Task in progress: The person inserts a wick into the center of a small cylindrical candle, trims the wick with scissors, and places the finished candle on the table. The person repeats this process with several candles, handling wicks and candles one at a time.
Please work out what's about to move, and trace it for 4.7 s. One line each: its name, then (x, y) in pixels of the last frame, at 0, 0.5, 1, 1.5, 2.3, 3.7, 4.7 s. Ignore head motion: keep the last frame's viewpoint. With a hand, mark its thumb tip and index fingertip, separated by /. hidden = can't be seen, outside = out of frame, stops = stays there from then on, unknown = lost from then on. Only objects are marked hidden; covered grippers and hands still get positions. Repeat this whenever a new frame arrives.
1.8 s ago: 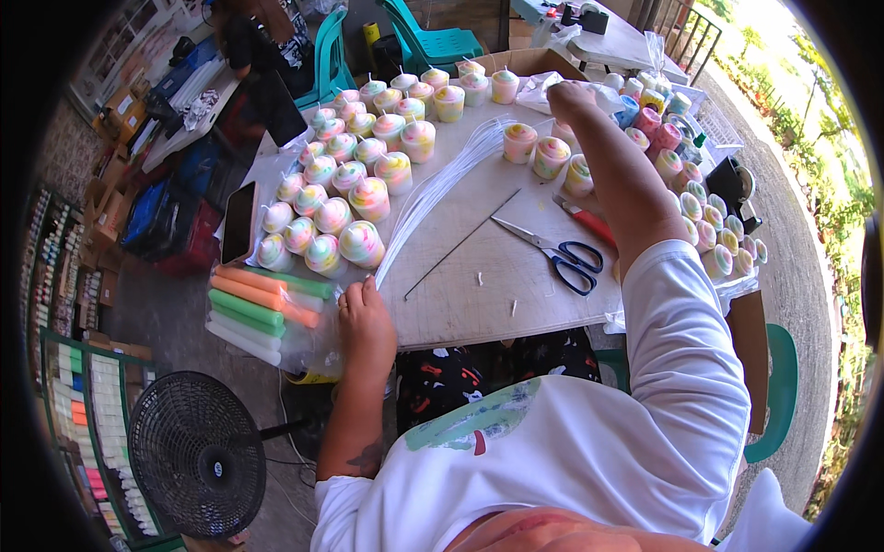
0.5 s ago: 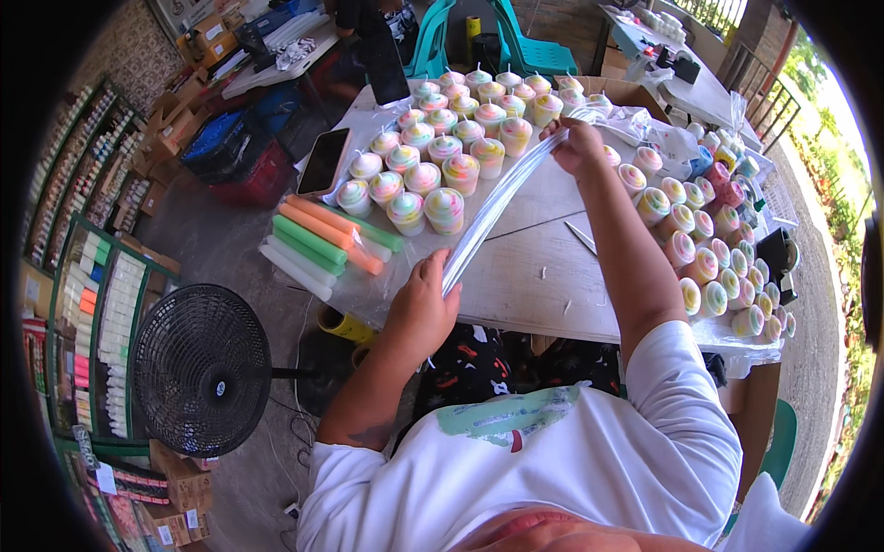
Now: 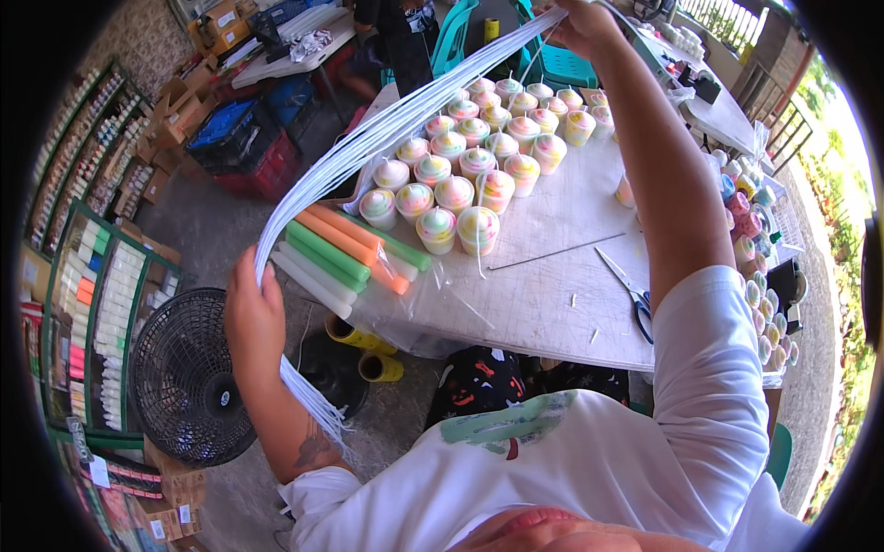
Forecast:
bundle of long white wicks: (380, 131) (427, 154) (421, 156) (410, 137) (408, 145) (421, 135) (421, 135)
single white wick: hidden hidden hidden hidden (631, 225) (549, 354) (631, 333)
left hand: (266, 279)/(253, 257) (313, 236)/(307, 218) (318, 248)/(302, 227) (291, 183)/(284, 166) (314, 206)/(310, 175) (325, 249)/(348, 228) (339, 237)/(348, 219)
right hand: (541, 1)/(539, 2) (629, 37)/(627, 45) unknown

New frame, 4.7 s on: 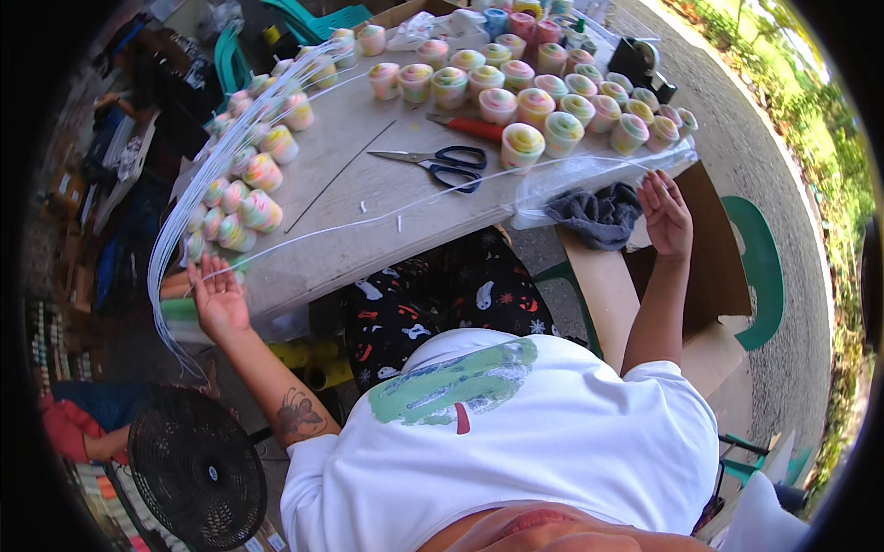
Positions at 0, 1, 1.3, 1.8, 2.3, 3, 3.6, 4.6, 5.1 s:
single white wick: (435, 197) (572, 280) (550, 267) (626, 234) (584, 198) (510, 172) (457, 211) (450, 228) (422, 224)
small pastel swirl candle: (384, 80) (384, 80) (384, 80) (384, 80) (384, 80) (360, 107) (351, 206) (347, 197) (360, 208)
left hand: (189, 278)/(193, 261) (463, 236)/(485, 219) (502, 237)/(513, 207) (373, 205)/(361, 202) (392, 103)/(376, 80) (329, 93)/(362, 98) (372, 213)/(342, 178) (369, 197)/(330, 178) (317, 204)/(377, 190)
right hand: (668, 195)/(659, 173) (699, 197)/(711, 181) (529, 257)/(513, 249) (623, 199)/(609, 194) (587, 207)/(586, 202) (532, 188)/(529, 182) (482, 223)/(482, 213) (475, 232)/(476, 224) (456, 234)/(449, 222)

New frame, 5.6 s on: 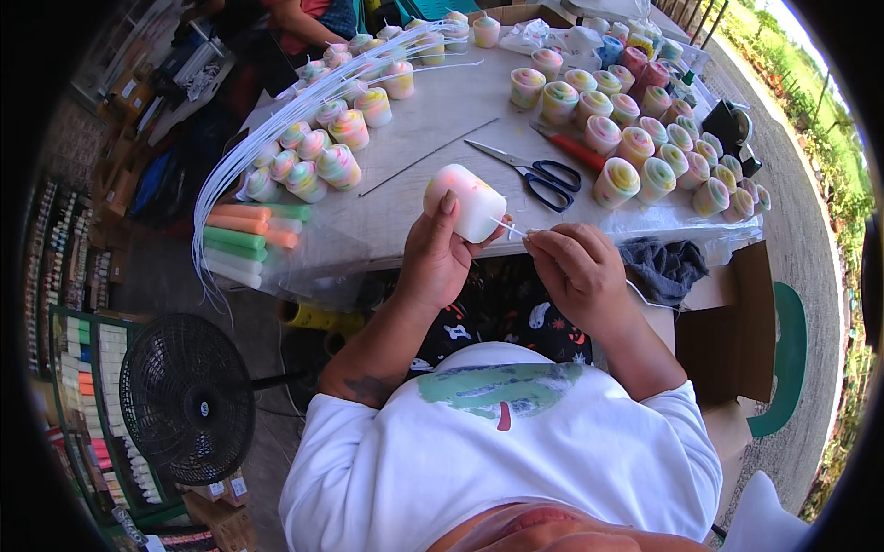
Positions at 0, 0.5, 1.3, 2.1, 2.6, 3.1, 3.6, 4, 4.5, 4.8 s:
single white wick: (514, 230) (529, 231) (629, 287) (456, 212) (414, 324) (427, 303) (431, 311) (527, 260) (526, 222) (539, 219)
small pastel swirl candle: (466, 203) (481, 208) (531, 236) (563, 245) (506, 286) (480, 291) (475, 296) (490, 279) (509, 261) (521, 251)
left hand: (444, 196)/(470, 185) (478, 209)/(477, 186) (492, 221)/(505, 189) (328, 183)/(338, 169) (241, 339)/(208, 328) (407, 313)/(408, 305) (459, 347)/(439, 253) (503, 313)/(494, 255) (495, 300)/(482, 229) (494, 294)/(487, 232)
right hand: (533, 253)/(535, 237) (544, 250)/(547, 233) (517, 273)/(540, 201) (563, 280)/(576, 216) (526, 287)/(496, 256) (499, 288)/(474, 264) (501, 293)/(472, 271) (533, 302)/(527, 228) (516, 273)/(516, 220) (521, 276)/(525, 213)

